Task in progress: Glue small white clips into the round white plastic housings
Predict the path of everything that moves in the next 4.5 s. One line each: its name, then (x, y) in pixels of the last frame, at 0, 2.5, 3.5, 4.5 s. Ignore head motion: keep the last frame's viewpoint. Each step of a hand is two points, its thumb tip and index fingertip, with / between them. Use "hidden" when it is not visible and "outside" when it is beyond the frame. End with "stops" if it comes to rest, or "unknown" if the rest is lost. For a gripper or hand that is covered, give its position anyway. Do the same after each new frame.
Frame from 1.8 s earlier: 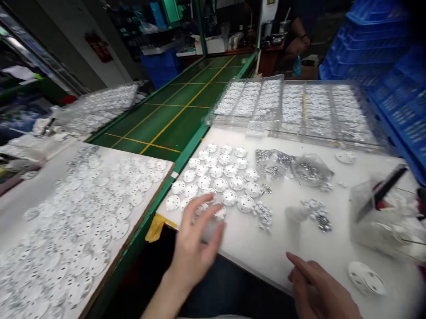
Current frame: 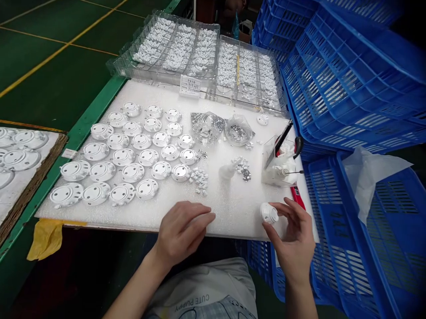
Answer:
round white plastic housing: (269, 213) (205, 215) stops
left hand: (203, 220)/(216, 220) (202, 212)/(204, 213) (205, 213)/(212, 213) (208, 214)/(213, 213)
right hand: (263, 220)/(283, 200) (248, 176)/(246, 179) (248, 190)/(249, 194) (250, 198)/(251, 203)

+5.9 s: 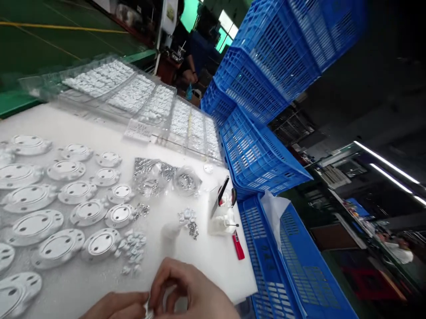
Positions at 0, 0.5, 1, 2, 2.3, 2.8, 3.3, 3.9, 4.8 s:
round white plastic housing: (148, 311) outside outside (140, 314) (145, 310) outside (146, 312) (145, 313) (141, 316)

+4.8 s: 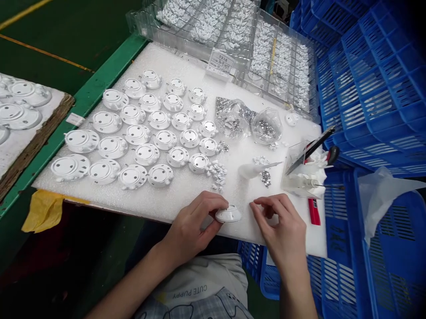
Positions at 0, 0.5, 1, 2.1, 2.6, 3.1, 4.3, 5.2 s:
round white plastic housing: (228, 214) (220, 212) hidden (228, 216) (231, 220) (232, 224) (241, 231) (233, 240)
left hand: (221, 215)/(229, 211) (208, 208)/(219, 204) unknown
right hand: (255, 202)/(255, 205) (255, 199)/(251, 202) (252, 204)/(246, 207) (245, 216)/(246, 223) (239, 221)/(238, 226) (234, 222)/(240, 221) (246, 224)/(250, 225) (261, 202)/(262, 194)

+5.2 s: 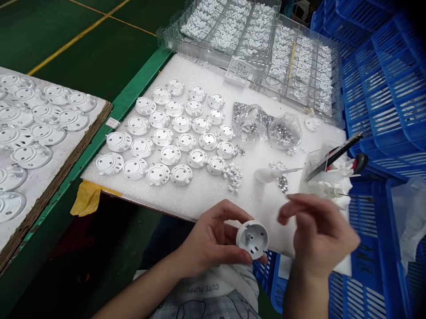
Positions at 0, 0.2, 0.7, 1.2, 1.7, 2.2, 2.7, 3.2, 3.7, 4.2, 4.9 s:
round white plastic housing: (252, 239) (242, 218) (248, 211) (249, 208) stops
translucent glue bottle: (265, 177) (265, 177) (324, 184) (324, 205) (317, 220) (313, 220) (312, 220) (312, 220) (342, 196) (269, 181) (265, 179)
thin metal rod: (346, 196) (346, 196) (346, 196) (346, 196) (346, 196) (346, 196) (346, 196) (346, 196) (346, 196) (346, 196) (357, 196)
left hand: (257, 258)/(247, 223) (247, 223)/(240, 212) (255, 203)/(244, 206) (256, 200)/(242, 202) (257, 201)/(243, 202) (258, 202)/(245, 202) (258, 202)/(246, 203) (257, 202)/(245, 203) (257, 201)/(244, 203) stops
right hand: (280, 206)/(281, 198) (266, 182)/(275, 183) (334, 188)/(315, 189) (338, 203)/(310, 215) (318, 210)/(301, 226) (310, 207)/(297, 225) (308, 207)/(297, 225) (307, 206)/(298, 224) (379, 201)/(316, 202) (257, 182)/(264, 173) (367, 193)/(362, 202)

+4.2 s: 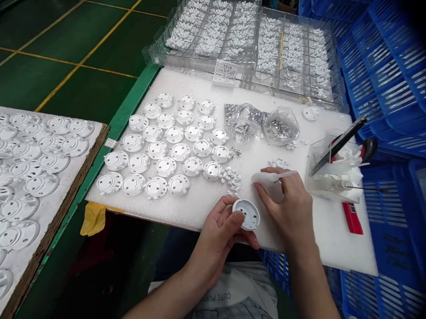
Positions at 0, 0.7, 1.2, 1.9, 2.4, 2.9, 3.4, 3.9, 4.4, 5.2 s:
translucent glue bottle: (268, 182) (263, 181) (263, 181) (263, 181) (263, 181) (263, 181) (301, 185) (329, 193) (318, 209) (313, 211)
thin metal rod: (356, 187) (367, 189) (319, 221) (289, 212) (313, 206) (338, 199) (366, 192) stops
left hand: (247, 205)/(244, 211) (249, 206)/(243, 210) (249, 208)/(239, 208) (248, 208)/(241, 209) (249, 205)/(243, 209) (250, 208)/(241, 208) (252, 225)/(258, 212) (249, 216)/(252, 213) (248, 213)/(254, 214) (245, 213)/(255, 213)
right hand: (255, 184)/(261, 174) (378, 184)/(374, 194) (407, 241)/(356, 238) (345, 209)/(328, 222) unknown

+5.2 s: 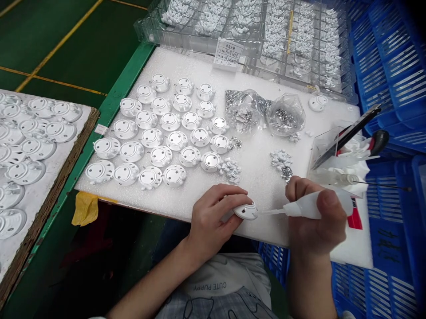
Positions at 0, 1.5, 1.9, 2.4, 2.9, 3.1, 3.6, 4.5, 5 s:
round white plastic housing: (246, 210) (246, 211) (246, 211) (246, 211) (246, 210) (243, 209) (241, 207) (223, 215) (211, 202)
translucent glue bottle: (317, 205) (316, 205) (315, 204) (314, 204) (321, 202) (331, 184) (306, 178) (264, 150) (255, 151)
left hand: (244, 205)/(254, 206) (243, 205)/(252, 207) (246, 205)/(253, 205) (246, 205)/(253, 205) (243, 204)/(252, 205) (238, 203)/(251, 205) (239, 200)/(248, 201) (225, 209)/(227, 212) (216, 200)/(217, 200)
right hand: (319, 188)/(311, 219) (317, 188)/(312, 219) (318, 188)/(312, 220) (316, 189)/(312, 221) (343, 185)/(318, 216) (366, 181)/(314, 199) (311, 183)/(285, 167) (253, 151)/(265, 141) (257, 169)/(254, 171)

